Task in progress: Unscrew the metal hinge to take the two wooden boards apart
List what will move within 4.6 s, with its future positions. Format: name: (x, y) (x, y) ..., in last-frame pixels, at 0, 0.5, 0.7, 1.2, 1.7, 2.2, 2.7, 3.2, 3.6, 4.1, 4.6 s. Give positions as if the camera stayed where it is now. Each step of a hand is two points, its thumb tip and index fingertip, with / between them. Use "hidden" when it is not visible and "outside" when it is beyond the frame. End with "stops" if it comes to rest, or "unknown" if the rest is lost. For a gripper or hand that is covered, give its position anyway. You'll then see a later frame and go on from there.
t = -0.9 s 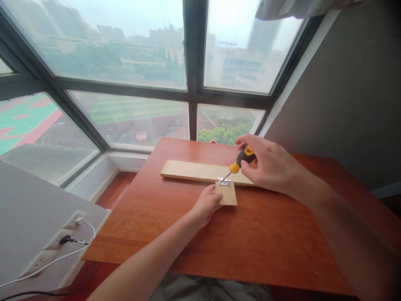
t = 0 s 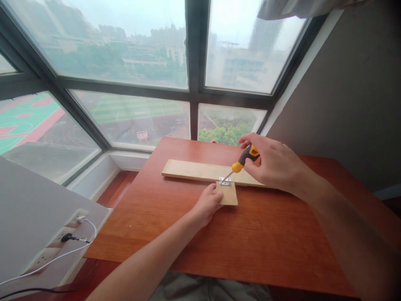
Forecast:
yellow and black screwdriver: (241, 162) (243, 163) (244, 163) (244, 164) (245, 164) (246, 164) (246, 162) (247, 161) (248, 162) stops
right hand: (245, 159)/(239, 144) (249, 158)/(244, 144) (246, 151)/(246, 147) (247, 151)/(246, 151) (248, 151)/(246, 151) (251, 155)/(248, 147) (252, 160)/(246, 146) (253, 158)/(251, 148) (256, 158)/(253, 144) (254, 158)/(252, 143) (254, 155)/(256, 138)

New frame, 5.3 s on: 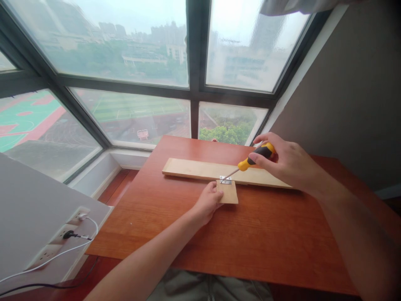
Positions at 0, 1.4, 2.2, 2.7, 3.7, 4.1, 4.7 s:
yellow and black screwdriver: (248, 162) (240, 181) (244, 175) (270, 199) (275, 165) (252, 164) (250, 165)
silver screw: (222, 181) hidden hidden (248, 196) (248, 201) stops
right hand: (252, 156)/(254, 146) (221, 177)/(227, 180) (232, 176)/(228, 177) (252, 196)/(251, 197) (283, 136)/(283, 146) (257, 140)/(256, 149) (256, 141)/(255, 150)

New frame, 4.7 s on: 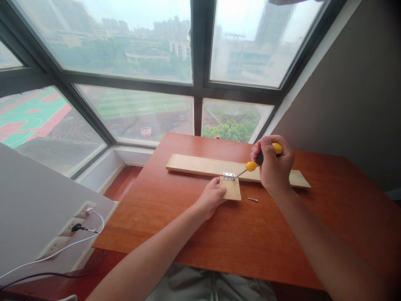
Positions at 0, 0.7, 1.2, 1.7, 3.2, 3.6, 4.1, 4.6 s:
right hand: (264, 138)/(261, 147) (251, 147)/(255, 138) (259, 153)/(251, 139) (254, 155)/(249, 147) (257, 156)/(248, 142) (257, 152)/(251, 142) stops

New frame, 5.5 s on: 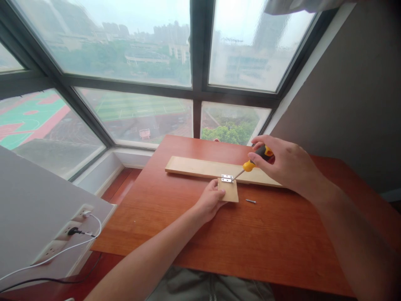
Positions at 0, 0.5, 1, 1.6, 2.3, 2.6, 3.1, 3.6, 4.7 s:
right hand: (255, 155)/(252, 145) (256, 153)/(253, 145) (256, 159)/(253, 151) (257, 162)/(252, 147) (258, 163)/(250, 146) (258, 156)/(251, 147) (261, 160)/(251, 146) (258, 161)/(249, 145) (255, 156)/(251, 149)

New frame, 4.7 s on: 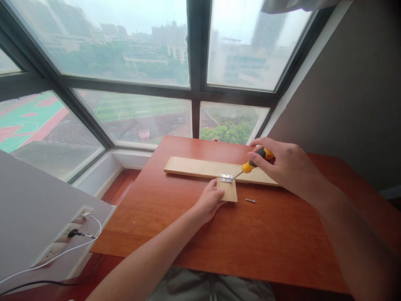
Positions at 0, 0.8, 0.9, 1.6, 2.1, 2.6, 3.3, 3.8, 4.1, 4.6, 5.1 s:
right hand: (253, 155)/(250, 148) (254, 156)/(251, 145) (256, 154)/(252, 146) (256, 158)/(251, 145) (256, 155)/(254, 146) (255, 154)/(254, 144) (257, 154)/(253, 144) (258, 157)/(251, 140) (258, 154)/(252, 142) (255, 155)/(251, 142) (255, 154)/(254, 142)

